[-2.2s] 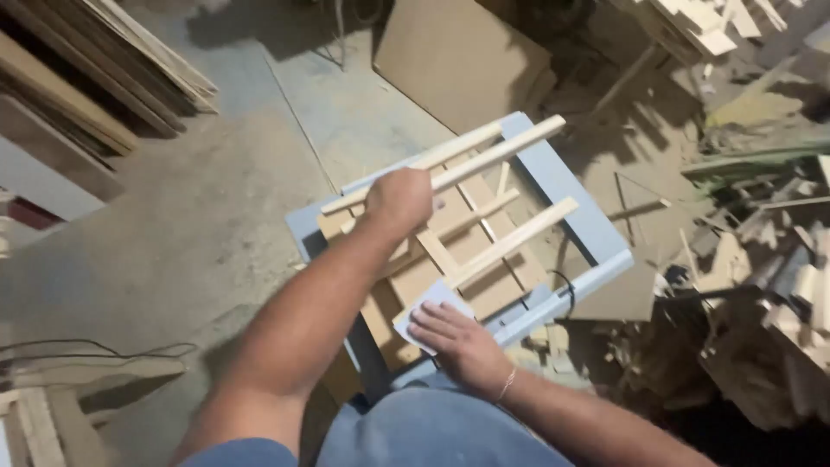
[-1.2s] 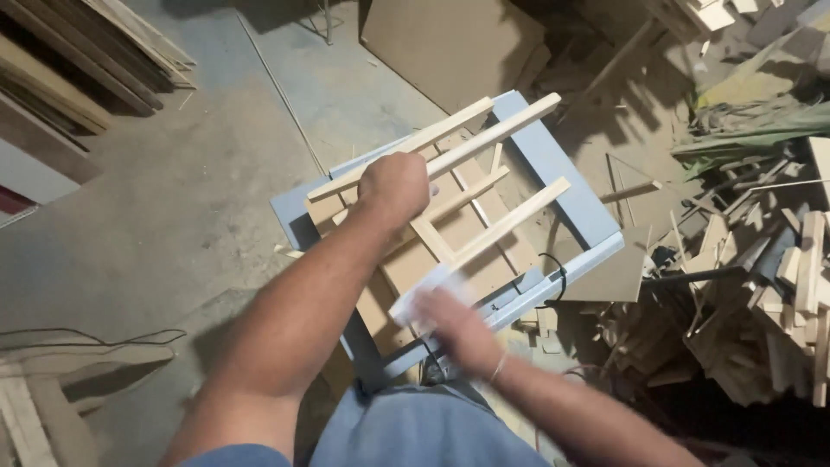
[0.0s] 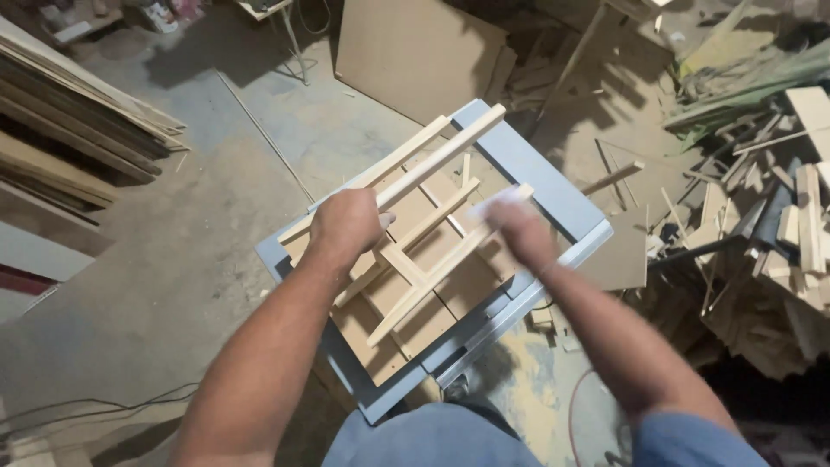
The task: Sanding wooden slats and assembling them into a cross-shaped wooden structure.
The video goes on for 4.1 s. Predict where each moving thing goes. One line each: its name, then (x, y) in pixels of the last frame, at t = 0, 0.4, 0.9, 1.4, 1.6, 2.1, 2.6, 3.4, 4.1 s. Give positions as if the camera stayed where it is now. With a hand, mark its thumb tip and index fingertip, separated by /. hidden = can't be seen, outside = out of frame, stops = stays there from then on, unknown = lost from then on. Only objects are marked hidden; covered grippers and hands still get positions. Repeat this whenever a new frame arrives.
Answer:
four-legged wooden cross frame: (405, 233) (401, 242) (398, 237) (395, 238) (397, 236) (398, 228) (407, 233) (420, 242) (410, 240)
sandpaper sheet: (502, 208) (520, 194) (405, 300) (377, 334) (416, 278) (476, 221) (409, 271) (515, 330) (517, 307)
left hand: (381, 225)/(367, 218) (377, 224)/(367, 221) (369, 212)/(360, 215) (362, 209)/(353, 207) (360, 209)/(351, 205) (382, 203)/(355, 205) (378, 219)/(368, 220) (446, 287)/(410, 234) (408, 249)/(395, 246)
right hand: (481, 236)/(467, 228) (515, 211)/(509, 217) (412, 326)/(396, 309) (377, 375)/(359, 356) (427, 304)/(401, 286) (474, 247)/(469, 225) (407, 295)/(404, 297) (538, 310)/(519, 303) (525, 299)/(523, 295)

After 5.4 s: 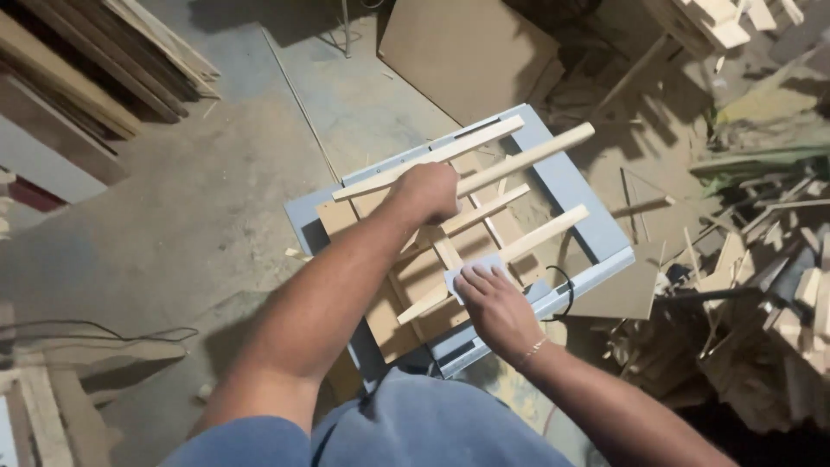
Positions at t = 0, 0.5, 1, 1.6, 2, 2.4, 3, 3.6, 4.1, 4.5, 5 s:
four-legged wooden cross frame: (459, 221) (462, 217) (460, 224) (459, 227) (458, 227) (458, 228) (461, 224) (463, 227) (456, 201) stops
sandpaper sheet: (475, 276) (455, 247) (479, 276) (499, 272) (546, 235) (576, 221) (419, 319) (569, 218) (568, 188) (442, 245) (395, 280)
left hand: (449, 205)/(446, 201) (452, 197)/(445, 192) (445, 205)/(443, 203) (450, 205)/(446, 201) (448, 207)/(445, 204) (446, 212)/(444, 209) (448, 205)/(441, 199) (449, 197)/(439, 188) (432, 161)/(406, 159) (420, 170)/(397, 166) (414, 171)/(397, 169)
right hand: (463, 299)/(455, 287) (449, 272)/(435, 248) (479, 295)/(470, 277) (502, 292)/(486, 274) (523, 264)/(511, 248) (563, 231)/(562, 216) (420, 341)/(397, 327) (552, 232)/(555, 217) (556, 205)/(562, 184) (451, 274)/(428, 246) (409, 309)/(376, 293)

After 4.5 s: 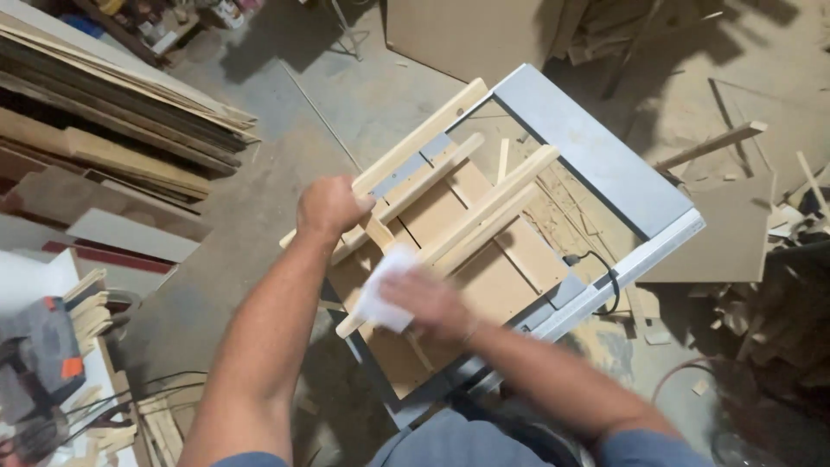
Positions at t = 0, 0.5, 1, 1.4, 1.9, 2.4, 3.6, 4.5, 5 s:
four-legged wooden cross frame: (415, 218) (418, 223) (408, 242) (416, 275) (409, 265) (397, 257) (392, 260) (396, 268) (404, 261)
sandpaper sheet: (390, 288) (348, 336) (679, 227) (532, 283) (408, 286) (425, 320) (393, 292) (533, 236) (453, 303)
left hand: (372, 200)/(352, 200) (363, 205)/(352, 203) (429, 271)/(397, 248) (394, 276)/(392, 274) (376, 257)/(377, 248) (375, 250)/(377, 238) (369, 239)/(370, 235) stops
right hand: (404, 319)/(376, 293) (368, 364)/(330, 354) (685, 211)/(677, 216) (542, 300)/(520, 269) (392, 311)/(381, 301) (416, 351)/(398, 335) (361, 288)/(392, 287) (521, 257)/(510, 242) (446, 331)/(433, 303)

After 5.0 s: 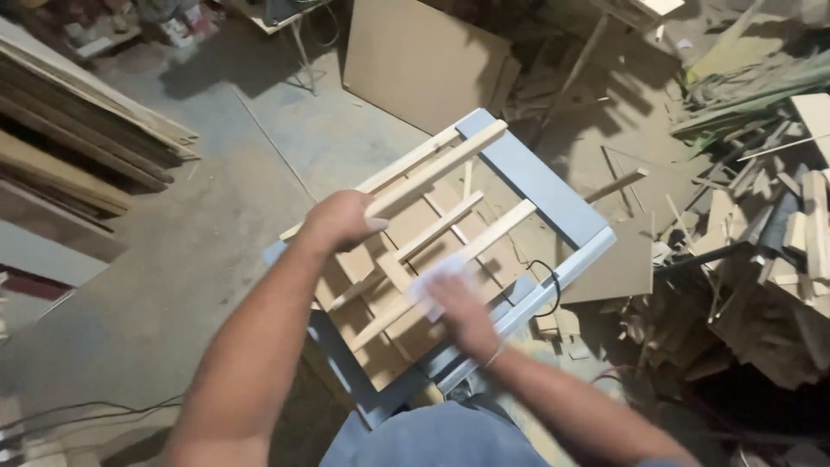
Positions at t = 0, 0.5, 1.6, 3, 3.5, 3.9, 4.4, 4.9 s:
four-legged wooden cross frame: (409, 237) (422, 230) (417, 243) (403, 231) (402, 226) (399, 225) (420, 246) (428, 253)
sandpaper sheet: (441, 284) (407, 299) (451, 266) (523, 280) (482, 223) (495, 211) (489, 226) (445, 256)
left hand: (381, 221)/(376, 218) (382, 217)/(371, 219) (390, 227)/(378, 220) (396, 278)/(375, 251) (373, 284)/(367, 263) (380, 287)/(370, 261) (398, 300)/(410, 277) (411, 325)/(420, 287)
right hand: (435, 309)/(422, 285) (405, 334)/(393, 302) (443, 288)/(429, 269) (519, 296)/(514, 279) (480, 230)/(466, 230) (491, 231)/(479, 218) (487, 247)/(476, 239) (435, 266)/(432, 255)

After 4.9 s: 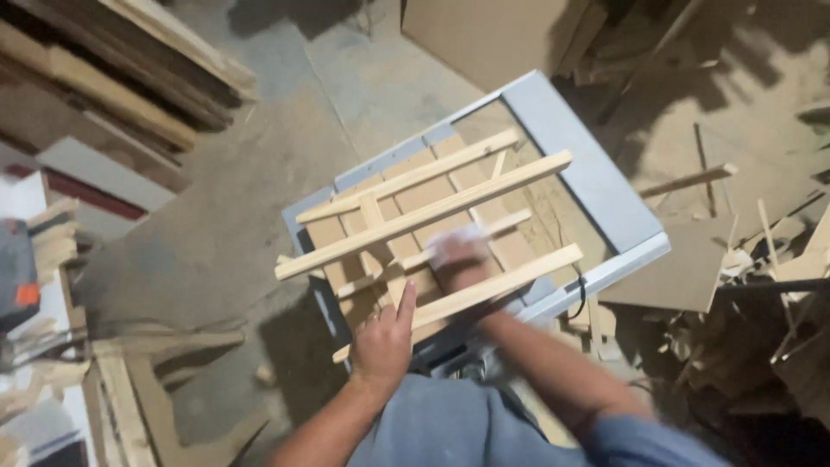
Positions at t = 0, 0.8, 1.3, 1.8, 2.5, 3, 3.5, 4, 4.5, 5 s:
four-legged wooden cross frame: (428, 246) (418, 256) (406, 248) (409, 250) (416, 244) (404, 221) (400, 220) (409, 265) stops
sandpaper sheet: (458, 245) (581, 245) (498, 211) (495, 218) (501, 210) (603, 197) (556, 285) (495, 238) (467, 256) (424, 275)
left hand: (398, 320)/(411, 282) (371, 254)/(355, 242) (367, 255)/(350, 251) (368, 264)/(352, 258) (360, 248)/(342, 238) (361, 213)/(341, 196) (395, 252)/(394, 253) (394, 245)/(376, 238) (400, 260)/(379, 256) (395, 257)/(374, 248)
right hand: (445, 255)/(444, 242) (578, 249)/(577, 233) (495, 227)/(482, 217) (482, 245)/(480, 223) (495, 224)/(478, 213) (606, 204)/(592, 182) (560, 292)/(559, 284) (480, 261)/(475, 243) (436, 274)/(447, 262) (407, 301)/(399, 282)

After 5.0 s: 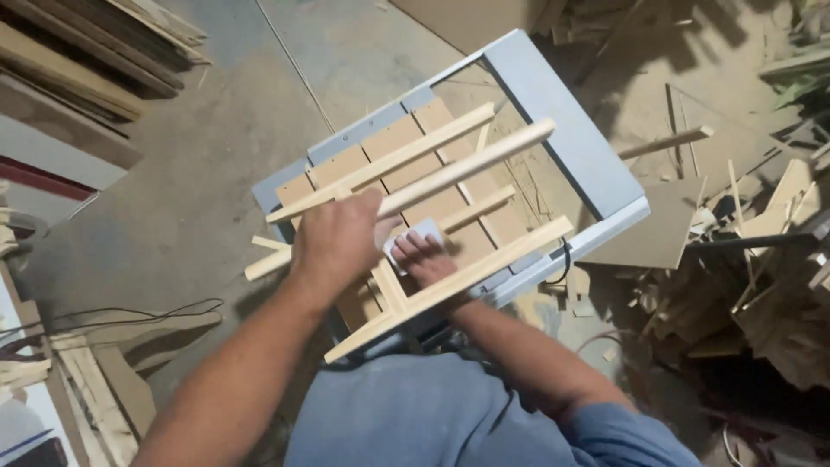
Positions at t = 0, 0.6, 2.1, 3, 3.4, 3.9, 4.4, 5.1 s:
four-legged wooden cross frame: (412, 233) (397, 196) (424, 246) (430, 258) (322, 173) (393, 189) (399, 209) (398, 192)
sandpaper sheet: (415, 244) (530, 188) (467, 229) (608, 195) (580, 240) (579, 267) (549, 236) (521, 90)
left hand: (393, 227)/(370, 218) (371, 162)/(354, 161) (419, 226)/(392, 212) (416, 255)/(397, 241) (381, 252)/(360, 236) (469, 311)/(457, 300) (432, 177)/(426, 148) (454, 167)/(431, 165)
right hand: (398, 272)/(390, 253) (522, 192)/(523, 191) (447, 257)/(440, 251) (608, 197)/(605, 186) (586, 245)/(575, 251) (593, 292)/(599, 247) (577, 246)/(546, 211) (512, 123)/(485, 118)

